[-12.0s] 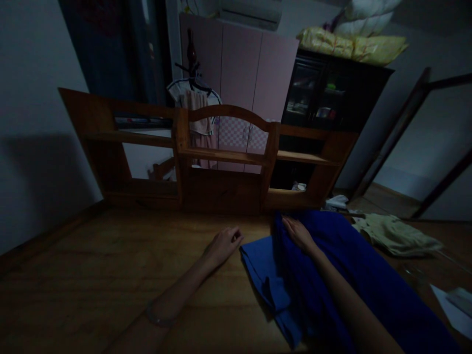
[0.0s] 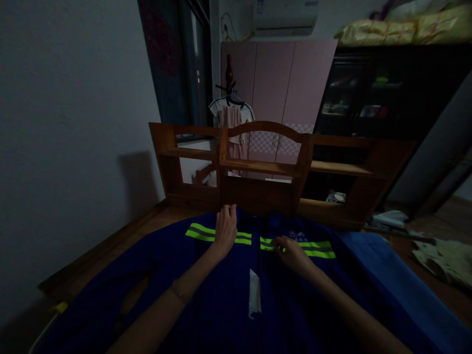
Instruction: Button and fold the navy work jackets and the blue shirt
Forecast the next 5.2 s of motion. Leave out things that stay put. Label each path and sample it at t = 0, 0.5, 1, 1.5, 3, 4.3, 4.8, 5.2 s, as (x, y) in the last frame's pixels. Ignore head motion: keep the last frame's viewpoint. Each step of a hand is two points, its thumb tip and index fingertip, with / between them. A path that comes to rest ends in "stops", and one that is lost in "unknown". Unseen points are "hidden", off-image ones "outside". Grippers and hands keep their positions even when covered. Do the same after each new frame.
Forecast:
left hand: (231, 221)/(236, 207) (249, 237)/(256, 230) (252, 240)/(250, 239) (251, 249)/(248, 246) (250, 249)/(250, 245) (255, 246)/(251, 243) stops
right hand: (279, 247)/(272, 244) (267, 246)/(265, 221) (273, 248)/(270, 245) (271, 252)/(267, 254) (275, 256)/(265, 257) (263, 246)/(260, 245) (261, 246)/(260, 246) (260, 250)/(261, 250)

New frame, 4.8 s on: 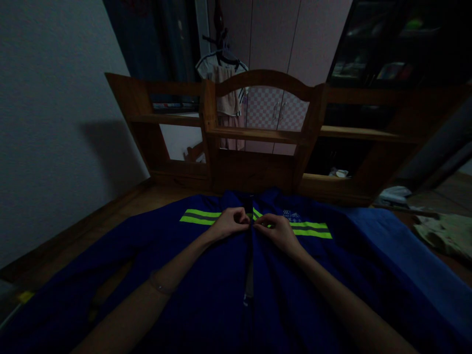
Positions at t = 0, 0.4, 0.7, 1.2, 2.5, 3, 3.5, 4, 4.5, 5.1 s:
navy work jacket with reflective stripes: (249, 275) (250, 275) (249, 276) (249, 278) (248, 279) (248, 281) (248, 279) (256, 257) (254, 261) (252, 250)
left hand: (249, 226)/(241, 223) (251, 228)/(242, 224) (252, 221)/(249, 223) (250, 230)/(247, 235) (254, 234)/(249, 234) (254, 232)/(251, 223) (197, 214)/(194, 203) (200, 175)/(196, 173) (231, 201)/(234, 198) (250, 236)/(249, 231)
right hand: (256, 225)/(256, 225) (256, 230)/(257, 230) (256, 232)/(255, 231) (256, 234)/(254, 233) (258, 228)/(258, 232) (263, 219)/(262, 226) (336, 218)/(339, 213) (349, 176)/(347, 173) (316, 203)/(308, 198) (275, 239)/(262, 240)

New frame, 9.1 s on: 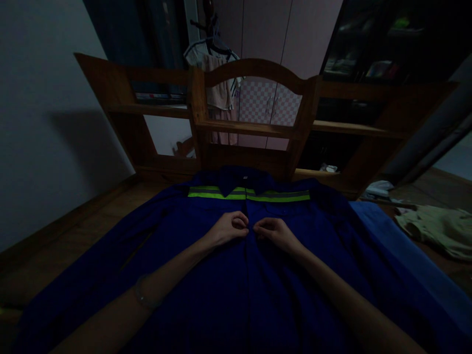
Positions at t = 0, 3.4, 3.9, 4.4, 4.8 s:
navy work jacket with reflective stripes: (247, 258) (245, 286) (245, 276) (246, 266) (253, 252)

